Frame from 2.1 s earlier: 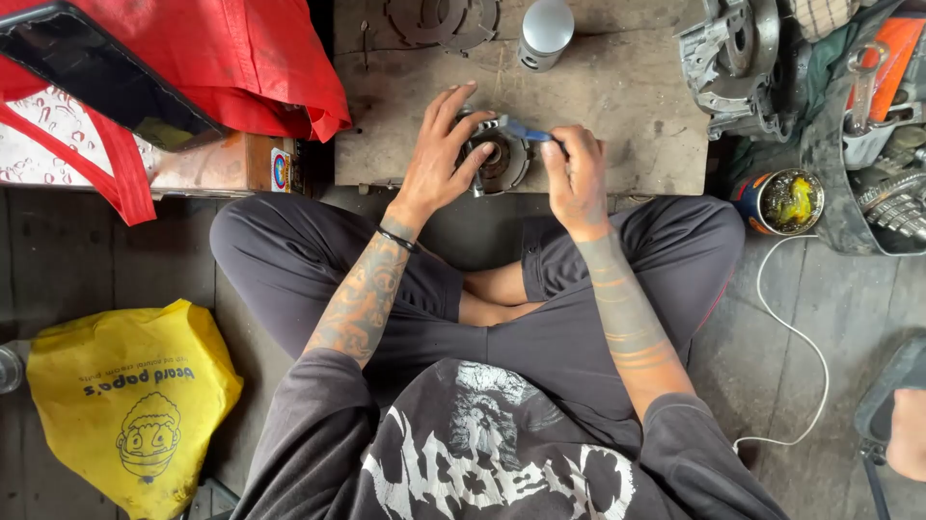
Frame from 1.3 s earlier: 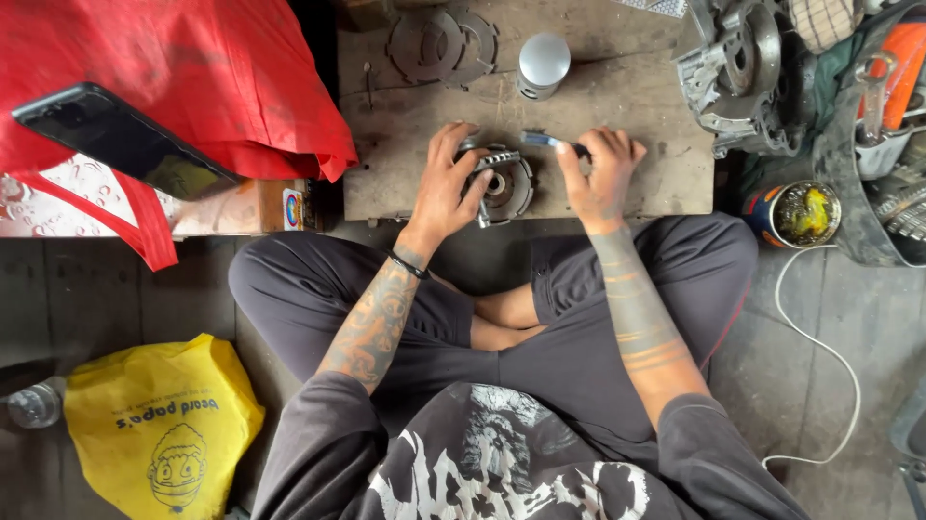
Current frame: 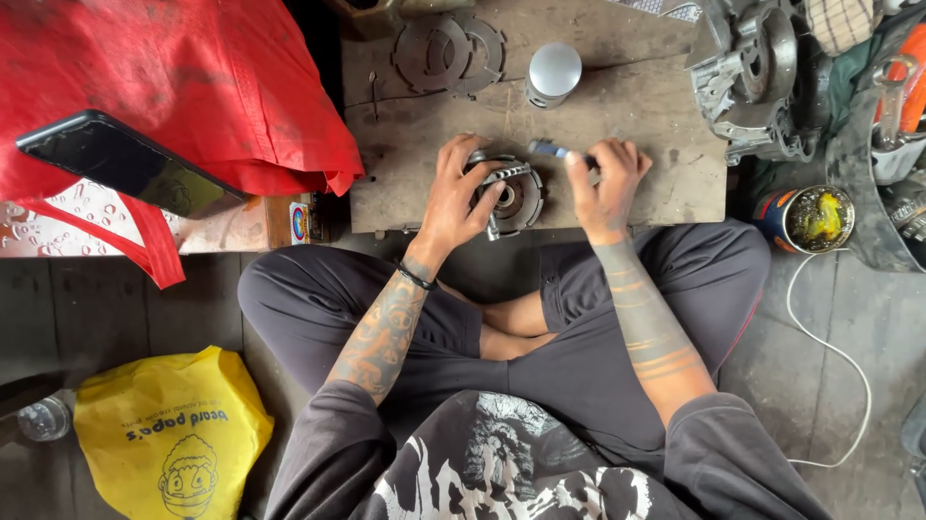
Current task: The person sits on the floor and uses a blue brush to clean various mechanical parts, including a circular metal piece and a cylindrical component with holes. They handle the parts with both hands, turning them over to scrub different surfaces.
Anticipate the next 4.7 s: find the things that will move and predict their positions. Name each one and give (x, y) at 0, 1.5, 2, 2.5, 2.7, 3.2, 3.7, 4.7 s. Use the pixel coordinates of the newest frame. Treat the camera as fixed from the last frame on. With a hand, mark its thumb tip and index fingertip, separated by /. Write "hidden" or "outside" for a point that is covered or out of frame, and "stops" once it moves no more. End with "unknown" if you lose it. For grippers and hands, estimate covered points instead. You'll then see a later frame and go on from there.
blue wire brush: (563, 153) (581, 162) (567, 166) (557, 168) (553, 168) (559, 166) (550, 165) (543, 174)
steel shaft with toothed sector gear: (496, 178) (493, 184) (414, 155) (422, 152) (425, 152) (427, 152) (416, 135) (416, 135)
left hand: (502, 183)/(503, 169) (500, 186)/(504, 173) (413, 146)/(419, 136) (431, 144)/(427, 133) (431, 144)/(424, 131) (446, 167)/(424, 127) (480, 235)/(469, 190) (468, 249)/(485, 216)
right hand: (564, 150)/(584, 169) (598, 154)/(598, 176) (576, 155)/(585, 179) (563, 163)/(577, 176) (560, 164)/(575, 174) (565, 163)/(578, 170) (556, 160)/(573, 168) (559, 183)/(573, 188)

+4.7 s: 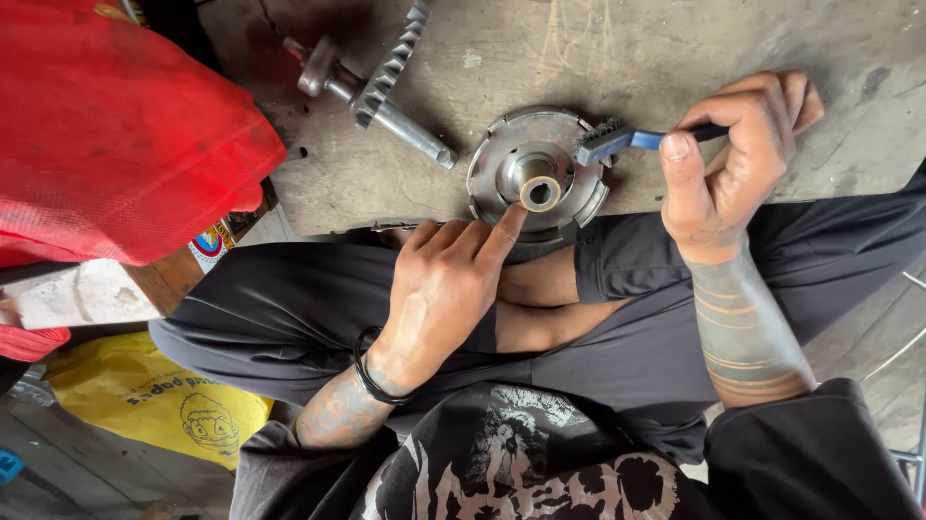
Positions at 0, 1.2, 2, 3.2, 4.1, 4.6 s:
blue wire brush: (644, 140) (678, 80) (679, 25) stops
tabbed metal ring plate, tarnished: hidden (571, 236) (721, 331) outside outside outside
left hand: (487, 243)/(515, 196) (531, 286)/(545, 256) (567, 435)/(544, 440) outside outside outside
right hand: (665, 136)/(684, 128) (682, 93)/(706, 78) (816, 402)/(824, 351) outside outside outside

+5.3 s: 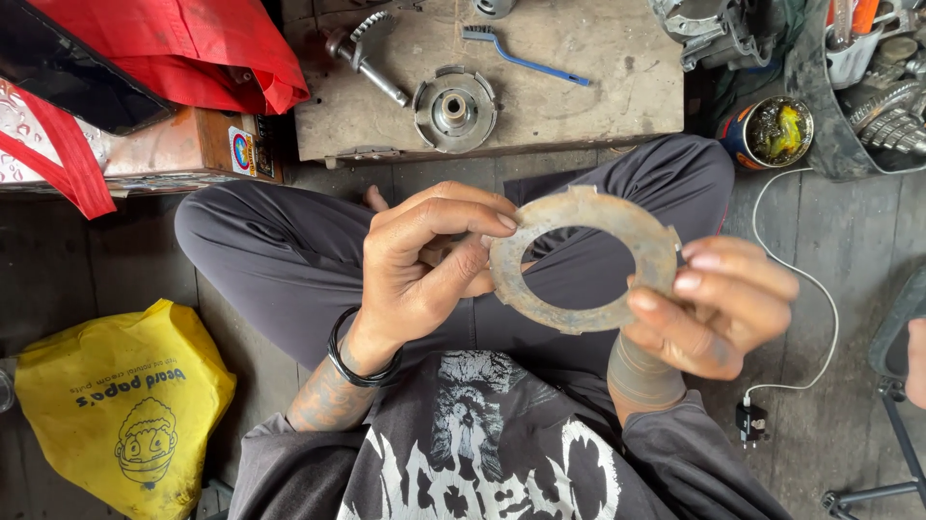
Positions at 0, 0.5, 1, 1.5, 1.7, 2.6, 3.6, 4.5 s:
tabbed metal ring plate, tarnished: (583, 260) (587, 213) (634, 52) (615, 52) (620, 65) (598, 64) (576, 37) (576, 37)
tabbed metal ring plate, grey: hidden hidden hidden hidden hidden hidden (364, 23) (387, 28)
left hand: (491, 246)/(501, 230) (501, 224)/(498, 206) (369, 130)/(363, 107) (414, 139)/(417, 117) (411, 157)/(416, 135) (429, 185)/(428, 151) (434, 196)/(432, 156) (433, 196)/(431, 160)
right hand: (626, 290)/(638, 300) (634, 244)/(631, 229) (666, 84)/(668, 75) (632, 66)/(635, 41) (628, 96)/(639, 58) (602, 102)/(632, 59) (389, 35)/(385, 20) (407, 54)/(409, 35)

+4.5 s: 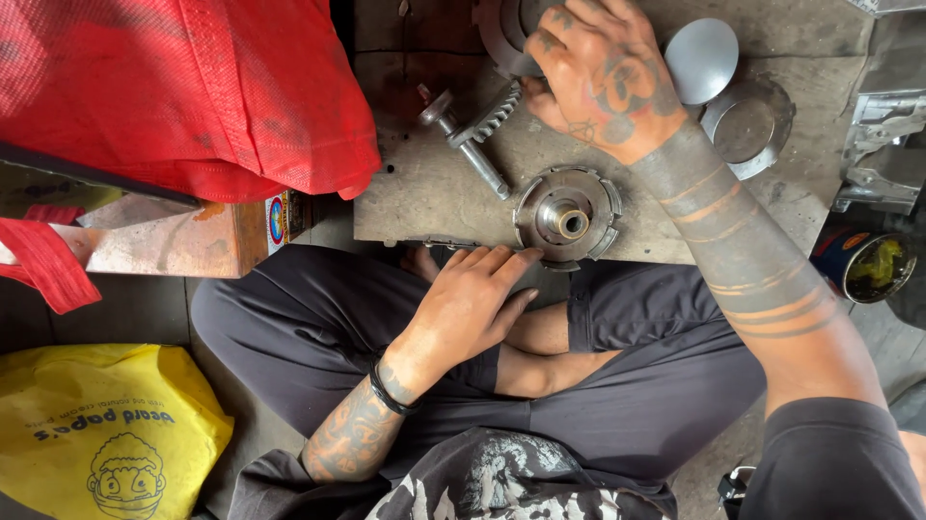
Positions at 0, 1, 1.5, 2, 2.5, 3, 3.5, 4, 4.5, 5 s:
tabbed metal ring plate, grey: (509, 32) (678, 264) (717, 324) (642, 286) (598, 230) (577, 218) (580, 211) (578, 192) (576, 147) outside
left hand: (527, 295)/(533, 247) (603, 325)/(601, 213) (695, 383)/(712, 360) (645, 290)/(648, 263) (535, 254)/(534, 214) (526, 249)/(527, 207) (533, 236)/(528, 202) (541, 221)/(529, 199) (555, 201)/(552, 200) outside
right hand: (527, 80)/(542, 55) (764, 377)/(742, 334) (844, 409)/(828, 386) (712, 406)/(676, 361) (564, 278)/(586, 264) (537, 249)/(559, 250) (536, 246)/(579, 200) (547, 221)/(578, 199) (657, 248)/(709, 210) (774, 259)/(790, 252)

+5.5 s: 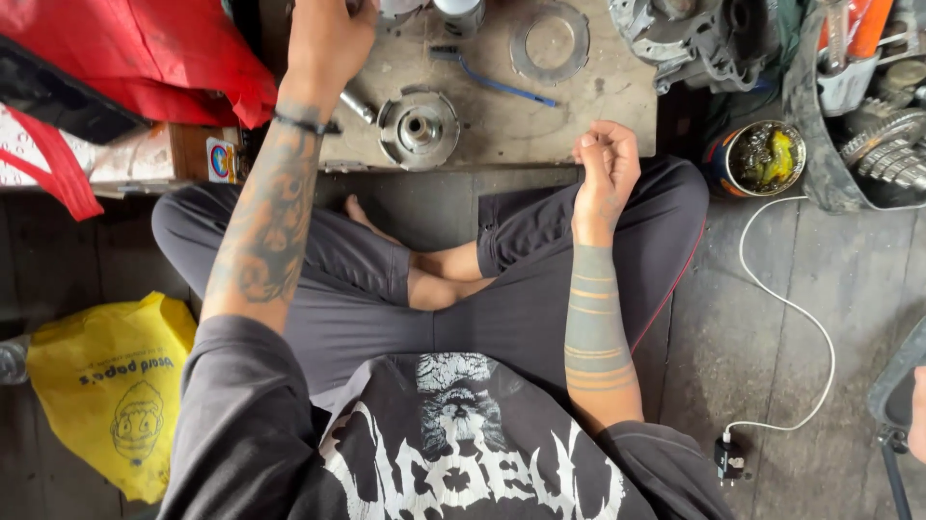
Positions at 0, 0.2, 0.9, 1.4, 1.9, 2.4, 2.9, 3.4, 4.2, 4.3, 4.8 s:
blue wire brush: (489, 82) (489, 82) (489, 82) (489, 82) (450, 50) (454, 80) (458, 105) (448, 85) (446, 84) (431, 108) (433, 89)
left hand: outside (316, 123)/(310, 87) (21, 329)/outside (48, 269)/(6, 222) (297, 198)/(299, 180) (345, 178)/(360, 156) (339, 174)/(333, 148) (249, 211)/(250, 213) (262, 206)/(242, 213) (269, 212)/(251, 212) (276, 226)/(254, 221)
right hand: (585, 144)/(592, 128) (559, 146)/(561, 131) unknown

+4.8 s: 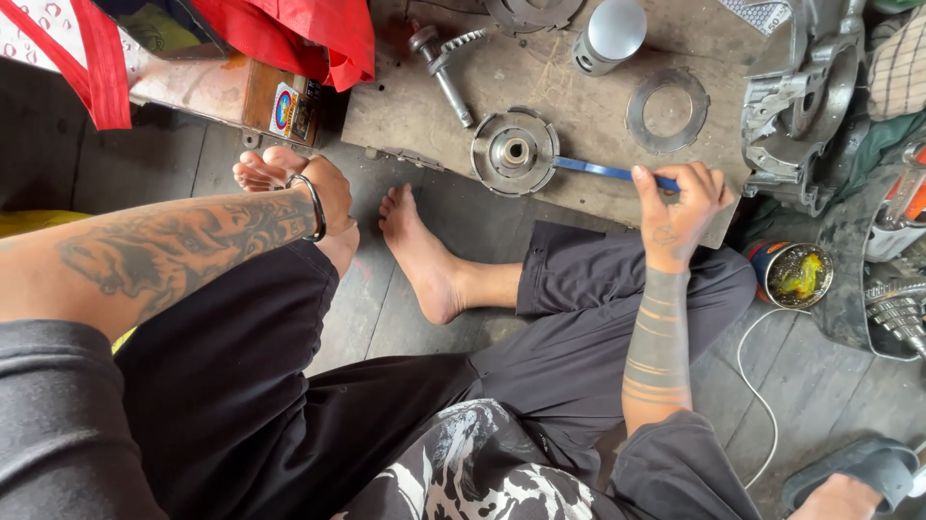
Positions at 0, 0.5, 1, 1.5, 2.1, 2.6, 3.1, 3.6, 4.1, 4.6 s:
blue wire brush: (611, 172) (587, 173) (592, 171) (584, 171) (614, 136) (636, 109) stops
round metal clutch hub: (515, 152) (515, 152) (515, 152) (515, 152) (541, 151) (558, 152) (619, 187) (661, 182) (701, 133) (698, 130)
left hand: (333, 202)/(307, 186) (306, 199)/(283, 183) (328, 189)/(296, 177) (346, 190)/(325, 189) (516, 165)/(536, 133) (539, 148)/(550, 133) (598, 193)/(625, 162) (618, 187)/(672, 148) (526, 210)/(552, 168) (509, 191)/(517, 188)
right hand: (628, 162)/(646, 179) (612, 165)/(632, 182) (616, 163)/(636, 179) (615, 164)/(630, 181) (627, 166)/(652, 137) (605, 182)/(631, 151) (683, 195)/(623, 133) (676, 185)/(663, 160) (713, 154)/(704, 131) (706, 169)/(759, 133)

